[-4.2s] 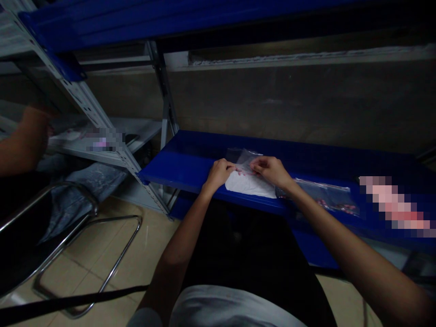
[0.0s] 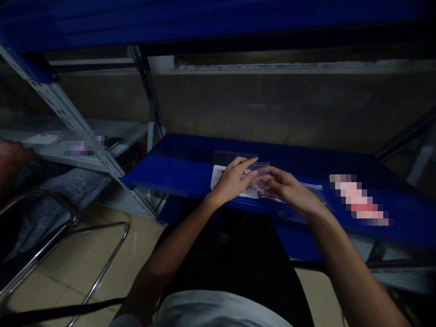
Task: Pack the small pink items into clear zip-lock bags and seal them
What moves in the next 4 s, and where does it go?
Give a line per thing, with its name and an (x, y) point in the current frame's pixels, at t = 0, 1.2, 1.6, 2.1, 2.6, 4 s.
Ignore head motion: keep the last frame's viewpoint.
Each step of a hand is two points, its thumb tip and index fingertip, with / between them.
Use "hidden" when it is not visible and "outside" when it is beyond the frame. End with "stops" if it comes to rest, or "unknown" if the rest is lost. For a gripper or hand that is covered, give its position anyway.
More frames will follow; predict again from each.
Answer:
clear zip-lock bag: (263, 182) (255, 183) (259, 184) (256, 182) (258, 187) (246, 174)
left hand: (257, 172)/(260, 157) (248, 176)/(248, 175) (253, 180)/(253, 178) (249, 175)/(251, 176) (253, 176)/(258, 179) (232, 173)/(245, 167)
right hand: (259, 180)/(255, 174) (251, 170)/(252, 178) (251, 173)/(254, 180) (251, 176)/(253, 181) (255, 177)/(258, 181) (255, 166)/(251, 172)

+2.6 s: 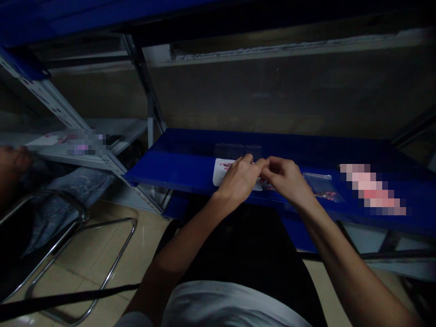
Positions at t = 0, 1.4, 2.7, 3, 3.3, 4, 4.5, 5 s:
clear zip-lock bag: (263, 179) (249, 166) (247, 164) (247, 165) (247, 164) (250, 164) (252, 157) (252, 150)
left hand: (257, 168)/(262, 170) (235, 165)/(248, 158) (238, 165)/(240, 162) (242, 170)/(242, 171) (239, 169)/(242, 170) (238, 168)/(241, 169) (241, 167)/(240, 162) (244, 156)/(244, 158)
right hand: (259, 169)/(262, 173) (259, 157)/(255, 164) (260, 154)/(263, 159) (257, 157)/(259, 162) (258, 159)/(256, 162) (254, 168)/(254, 167) (255, 162)/(258, 162) (247, 158)/(249, 156)

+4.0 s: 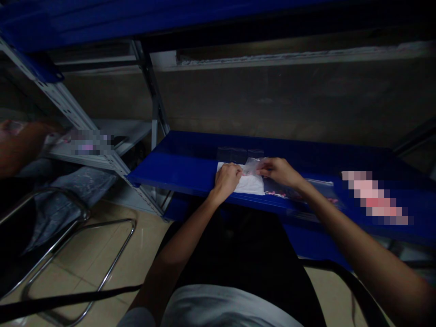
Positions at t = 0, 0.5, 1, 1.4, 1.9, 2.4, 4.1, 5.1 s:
clear zip-lock bag: (253, 169) (254, 162) (255, 155) (240, 159) (228, 149) (225, 153) (229, 151) (229, 151)
clear zip-lock bag: (324, 193) (324, 193) (324, 193) (324, 193) (324, 193) (324, 193) (337, 171) (281, 177)
left hand: (241, 172)/(243, 173) (243, 172)/(242, 167) (247, 161)/(247, 163) (233, 152)/(231, 149) (221, 153)/(220, 144) (218, 152)/(220, 148) (330, 194)/(332, 178) (268, 174)/(265, 177)
right hand: (256, 173)/(256, 171) (258, 167)/(260, 166) (250, 163)/(251, 161) (249, 161)/(250, 154) (235, 154)/(233, 149) (231, 155)/(228, 153) (346, 177)/(345, 169) (283, 166)/(285, 161)

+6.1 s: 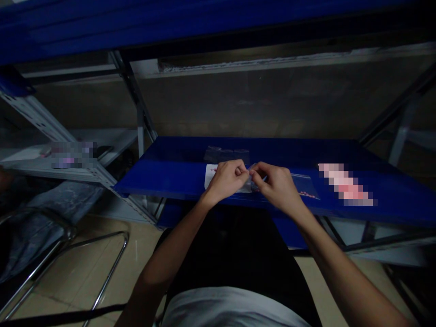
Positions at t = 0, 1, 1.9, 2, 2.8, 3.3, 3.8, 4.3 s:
clear zip-lock bag: (253, 180) (249, 179) (240, 173) (239, 170) (218, 171) stops
left hand: (248, 173)/(246, 178) (243, 173)/(253, 177) (233, 169)/(240, 163) (231, 168)/(236, 162) (213, 179)/(213, 176) (212, 178)/(214, 175) stops
right hand: (252, 173)/(251, 178) (251, 173)/(251, 181) (246, 174)/(248, 172) (245, 171)/(248, 170) (229, 166)/(223, 173) (226, 166)/(220, 167) (228, 174)/(228, 172) (227, 166)/(228, 164)

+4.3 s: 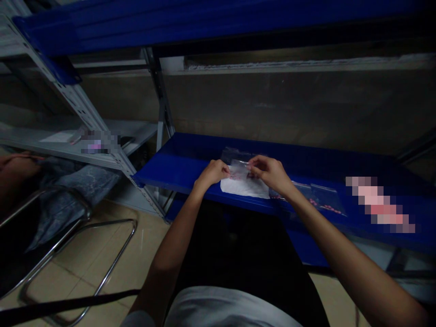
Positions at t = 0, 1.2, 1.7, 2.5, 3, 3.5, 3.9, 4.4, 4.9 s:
clear zip-lock bag: (239, 170) (241, 169) (253, 158) (250, 152) (238, 157) (240, 158) stops
clear zip-lock bag: (280, 190) (280, 190) (280, 190) (280, 190) (280, 190) (280, 190) (280, 190) (297, 192) (287, 188)
left hand: (227, 176)/(230, 176) (229, 174)/(232, 174) (240, 165)/(240, 168) (247, 143)/(246, 138) (228, 156)/(224, 152) (225, 153)/(221, 148) (294, 182)/(291, 179) (285, 182)/(281, 181) (279, 174)/(285, 177)
right hand: (247, 167)/(247, 166) (246, 175)/(246, 176) (249, 168)/(252, 168) (252, 158)/(256, 154) (249, 160)/(249, 156) (259, 159)/(255, 156) (311, 187)/(307, 184) (306, 200)/(311, 199) (293, 188)/(298, 194)

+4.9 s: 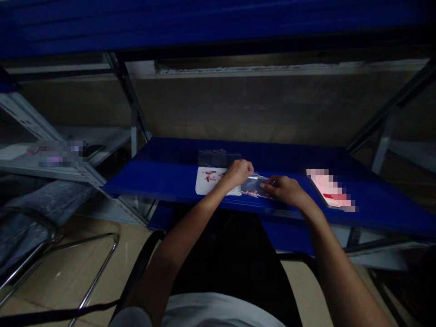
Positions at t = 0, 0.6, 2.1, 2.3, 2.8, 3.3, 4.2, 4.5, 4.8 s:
clear zip-lock bag: (254, 185) (241, 180) (236, 184) (235, 187) (232, 183) (235, 184) (233, 174) stops
left hand: (248, 172)/(253, 175) (237, 174)/(243, 170) (235, 182)/(234, 184) (234, 183)/(235, 184) (227, 174)/(229, 177) (233, 178)/(238, 180) (222, 176)/(232, 171) (224, 176)/(230, 173) (212, 167)/(215, 163)
right hand: (261, 184)/(266, 190) (245, 180)/(249, 186) (234, 180)/(234, 183) (231, 182)/(233, 186) (237, 180)/(237, 187) (236, 176)/(238, 182) (237, 176)/(237, 175) (235, 178)/(239, 177) (238, 172)/(241, 173)

